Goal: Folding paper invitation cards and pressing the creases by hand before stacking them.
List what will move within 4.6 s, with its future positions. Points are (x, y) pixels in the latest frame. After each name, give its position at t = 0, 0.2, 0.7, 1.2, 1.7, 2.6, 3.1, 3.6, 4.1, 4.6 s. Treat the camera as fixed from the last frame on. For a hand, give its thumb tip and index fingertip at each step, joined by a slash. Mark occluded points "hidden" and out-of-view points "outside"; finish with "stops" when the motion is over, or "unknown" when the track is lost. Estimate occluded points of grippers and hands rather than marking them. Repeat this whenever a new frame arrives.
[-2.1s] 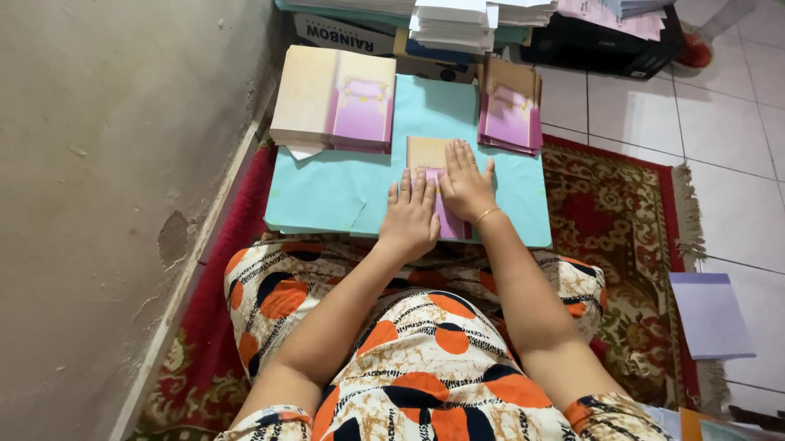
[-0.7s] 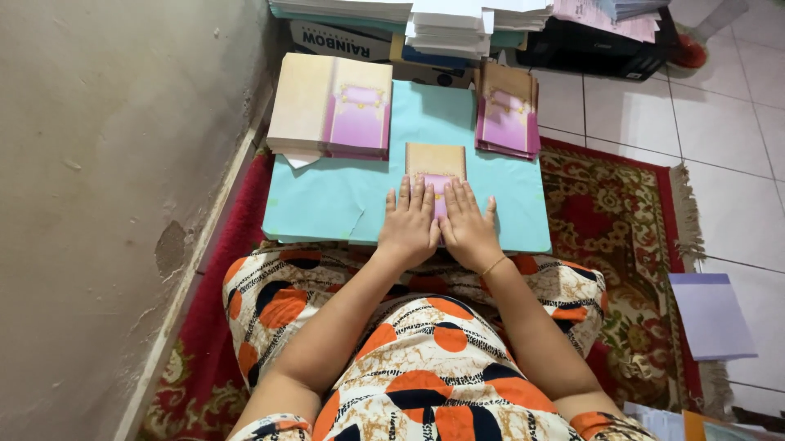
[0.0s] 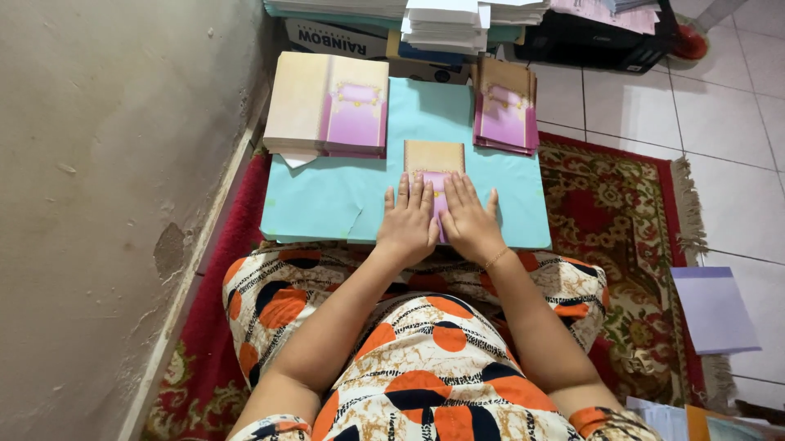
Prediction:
pink and cream invitation card: (435, 191) (436, 191) (437, 192) (435, 191) (436, 190) (437, 191) (450, 212) (499, 123) (506, 108) (507, 105)
left hand: (436, 222)/(430, 185) (436, 222)/(429, 184) (436, 223)/(431, 184) (436, 221)/(430, 184) (437, 223)/(432, 183) (437, 223)/(431, 185) (429, 228)/(419, 171) (403, 201)/(381, 161) (402, 189)/(399, 160) (311, 144)/(329, 135)
right hand: (440, 209)/(443, 181) (438, 178)/(443, 150) (440, 188)/(443, 159) (440, 211)/(443, 181) (441, 222)/(445, 192) (440, 176)/(447, 149) (447, 260)/(459, 206) (488, 176)/(525, 154) (511, 138)/(537, 117) (512, 130)/(535, 116)

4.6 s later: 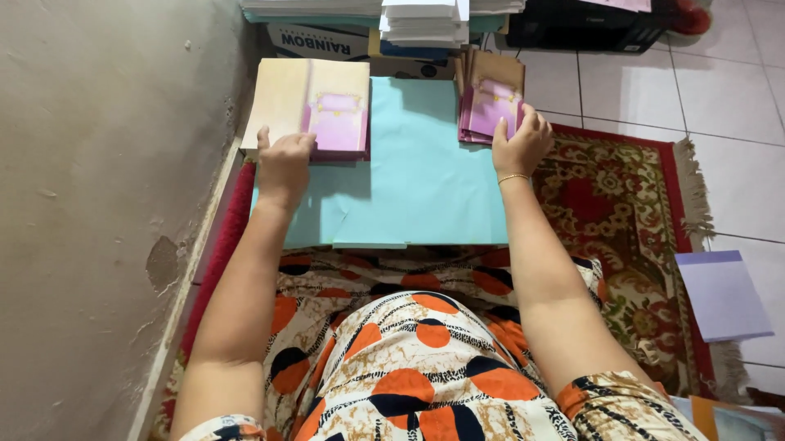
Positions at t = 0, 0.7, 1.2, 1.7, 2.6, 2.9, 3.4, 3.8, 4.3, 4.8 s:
pink and cream invitation card: (305, 104) (429, 198) stops
left hand: (297, 149)/(314, 139) (450, 256)/(438, 225) (419, 219)/(409, 185) stops
right hand: (501, 122)/(523, 106) (442, 220)/(438, 198) (418, 176)/(420, 149) (419, 189)/(420, 161) (422, 228)/(419, 197) (419, 188)/(419, 159) (420, 219)/(417, 190) (424, 217)/(419, 187) (420, 187)/(420, 158) (421, 182)/(422, 154)

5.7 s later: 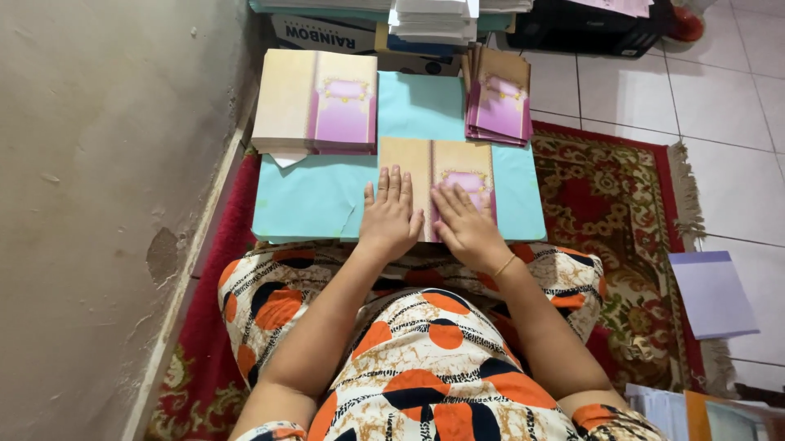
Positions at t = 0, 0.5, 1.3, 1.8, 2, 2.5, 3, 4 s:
left hand: (422, 212)/(407, 176) (447, 180)/(444, 150) (449, 222)/(445, 181) (439, 185)/(427, 153) (455, 252)/(454, 207) (452, 226)/(445, 186) (447, 181)/(432, 147) (452, 219)/(448, 181)
right hand: (435, 224)/(431, 193) (459, 201)/(464, 173) stops

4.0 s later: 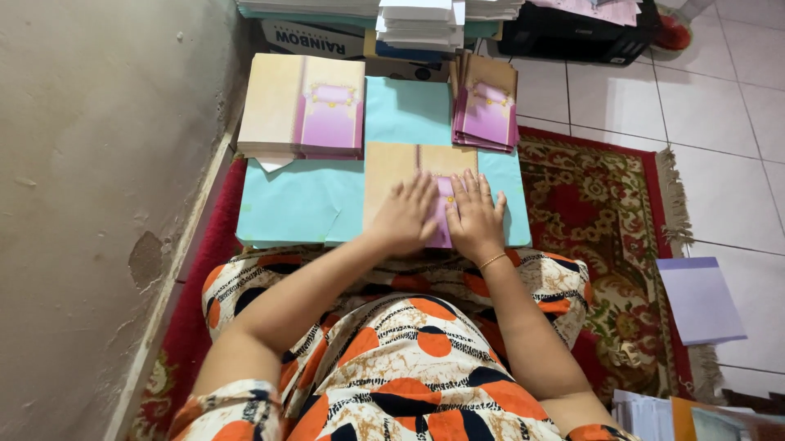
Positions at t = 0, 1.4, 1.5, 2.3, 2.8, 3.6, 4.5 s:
left hand: (440, 223)/(437, 185) (429, 240)/(413, 191) (445, 240)/(418, 185) (423, 181)/(410, 152) (416, 178)/(404, 144) (425, 208)/(414, 172) (415, 176)/(402, 142)
right hand: (447, 206)/(451, 179) (441, 202)/(440, 176) (434, 201)/(432, 174) (430, 200)/(435, 175) stops

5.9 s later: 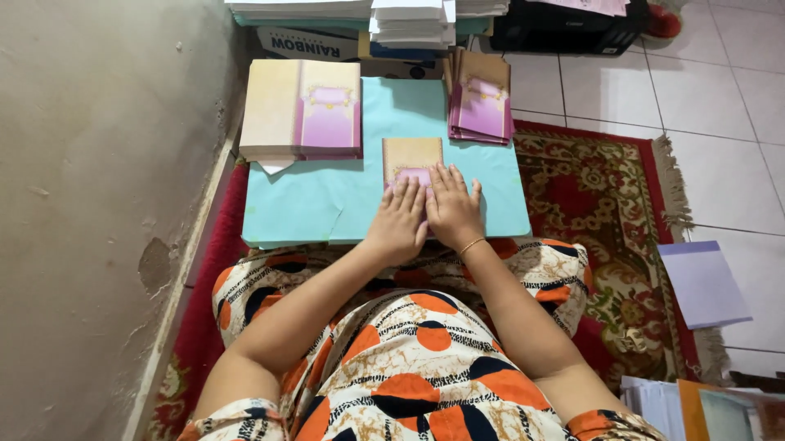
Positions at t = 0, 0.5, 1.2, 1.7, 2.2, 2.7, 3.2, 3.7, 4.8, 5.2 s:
left hand: (429, 228)/(424, 190) (427, 217)/(421, 181) (419, 205)/(403, 171) (417, 206)/(405, 171) (416, 209)/(405, 174) (417, 209)/(405, 174) (417, 207)/(405, 173) (418, 206)/(406, 172) (418, 204)/(406, 171) (420, 204)/(394, 164)
right hand: (427, 195)/(429, 170) (427, 195)/(429, 170) (424, 196)/(430, 169) (424, 220)/(423, 189) (424, 212)/(423, 183) (425, 204)/(425, 174) (423, 185)/(427, 157) (420, 176)/(424, 148) (418, 176)/(421, 148) (426, 231)/(438, 187)

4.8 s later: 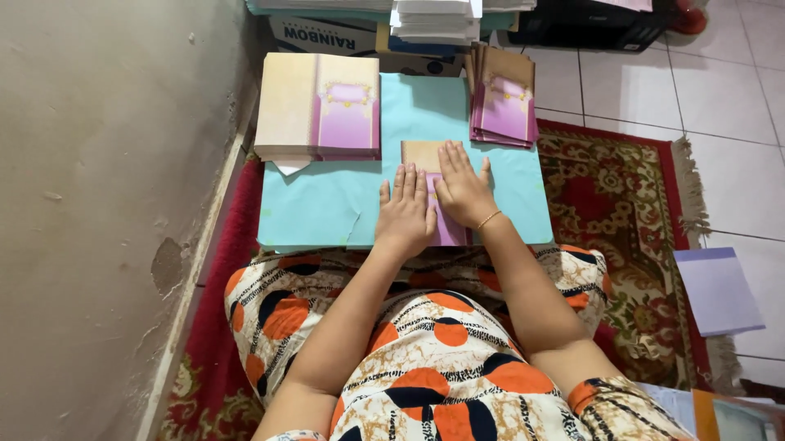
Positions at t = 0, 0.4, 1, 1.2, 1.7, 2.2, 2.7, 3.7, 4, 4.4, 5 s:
pink and cream invitation card: (434, 192) (434, 191) (430, 181) (503, 101) (502, 91) stops
pink and cream invitation card: (318, 100) (318, 100) (318, 100) (318, 100) (318, 100) (327, 106) (439, 196) stops
left hand: (434, 208)/(422, 173) (436, 208)/(410, 166) (406, 196)/(372, 152) (396, 189)/(373, 153) (364, 166)/(367, 131) (339, 144)/(340, 145) (446, 222)/(438, 203) (418, 209)/(407, 176) stops
right hand: (434, 178)/(438, 149) (442, 236)/(456, 191) (440, 232)/(476, 184) (492, 152)/(531, 126) (510, 119)/(547, 92) (527, 110)/(553, 96) (449, 219)/(440, 197) (426, 183)/(423, 154) (430, 240)/(423, 207) (428, 194)/(425, 164) (428, 194)/(425, 164)

